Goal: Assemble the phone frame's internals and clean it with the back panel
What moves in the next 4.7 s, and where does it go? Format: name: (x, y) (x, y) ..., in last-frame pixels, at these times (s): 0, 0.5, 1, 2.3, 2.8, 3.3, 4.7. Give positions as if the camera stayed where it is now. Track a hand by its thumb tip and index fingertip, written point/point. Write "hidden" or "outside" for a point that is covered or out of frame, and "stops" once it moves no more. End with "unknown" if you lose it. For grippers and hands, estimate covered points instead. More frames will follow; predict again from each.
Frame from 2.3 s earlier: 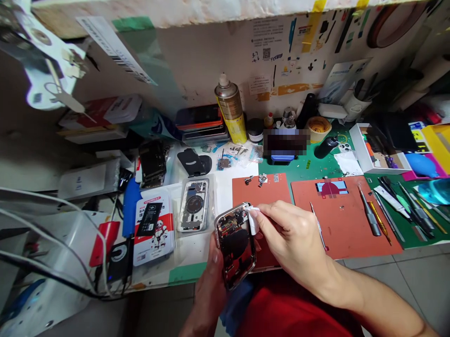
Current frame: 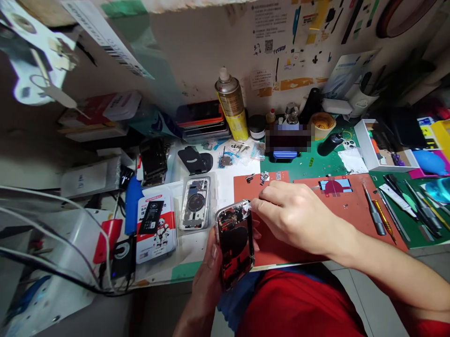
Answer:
white phone frame with exposed internals: (238, 245) (240, 243) (234, 248) (256, 240) (265, 248) (282, 256) (280, 259)
small white cleaning cloth: (250, 205) (271, 224) (297, 248) (293, 205) stops
right hand: (261, 204)/(263, 215) (264, 209)/(271, 222) (307, 244)/(305, 256) (318, 211)/(323, 216) (301, 206)/(293, 204) (298, 204)/(265, 219) (292, 206)/(258, 225)

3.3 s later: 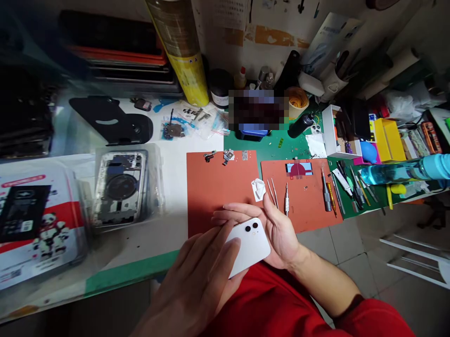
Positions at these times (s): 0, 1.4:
left hand: (236, 260)/(243, 244) (232, 254)/(250, 232)
right hand: (264, 190)/(225, 209) (257, 192)/(215, 216)

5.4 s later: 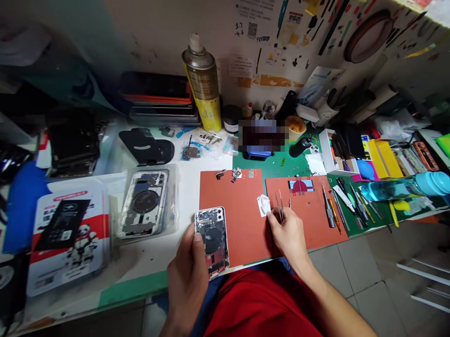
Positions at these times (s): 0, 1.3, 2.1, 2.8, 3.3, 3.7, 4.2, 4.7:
small white cleaning cloth: (264, 205) (265, 250) (257, 254) (265, 254) (256, 238) (258, 237) (258, 232) (259, 218)
metal tweezers: (280, 206) (299, 224) (281, 243) (284, 251) (273, 238) hidden hidden hidden
left hand: (198, 235)/(198, 221) (266, 246)/(262, 243) (262, 248)/(257, 256) (250, 226)/(254, 223) (262, 239)/(259, 234) (261, 237)/(254, 241) (254, 239)/(258, 238) (259, 245)/(265, 224)
right hand: (269, 211)/(273, 218) (284, 251)/(290, 246) (291, 248)/(279, 250) (283, 257)/(274, 262) (273, 244)/(260, 239) (269, 245)/(264, 245) (265, 242)/(262, 224) (264, 235)/(259, 221)

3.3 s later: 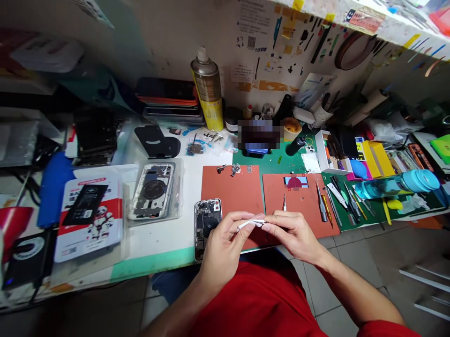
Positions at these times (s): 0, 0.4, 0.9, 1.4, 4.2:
small white cleaning cloth: (250, 224) (251, 223) (252, 218) (253, 206) hidden
left hand: (253, 221)/(252, 219) (252, 219)/(247, 225) (247, 222)/(250, 220) (252, 228)/(256, 208) (182, 227)/(200, 221)
right hand: (264, 227)/(253, 224) (260, 228)/(256, 229) (257, 225)/(254, 209) (256, 220)/(252, 206) (272, 106)/(278, 112)

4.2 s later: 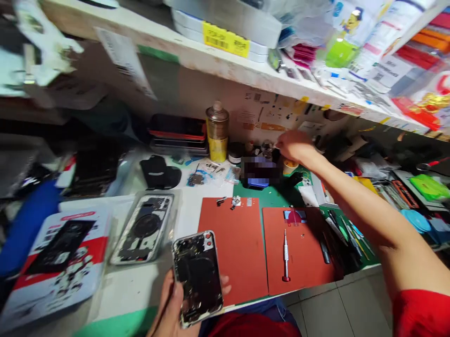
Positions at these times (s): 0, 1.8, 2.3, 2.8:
white phone frame with exposed internals: (198, 277) hidden hidden (182, 279)
small white cleaning cloth: hidden (204, 240) (208, 237) (225, 233)
right hand: (275, 144)/(281, 150) (221, 245)/(208, 252) (221, 240)/(216, 253) (232, 255)/(218, 241)

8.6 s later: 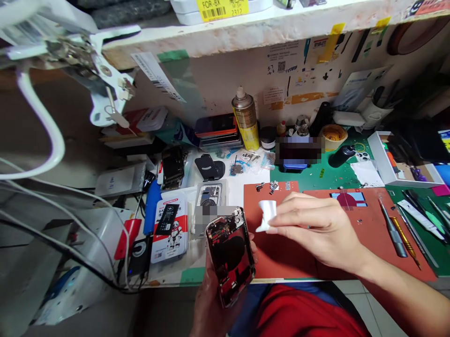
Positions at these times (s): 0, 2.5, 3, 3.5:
white phone frame with exposed internals: (231, 256) hidden (252, 253) (279, 280)
metal tweezers: hidden (390, 200) (406, 216) hidden
right hand: (273, 228)/(266, 233) (405, 200)/(398, 200) (414, 220)/(414, 216) (305, 225)/(276, 248)

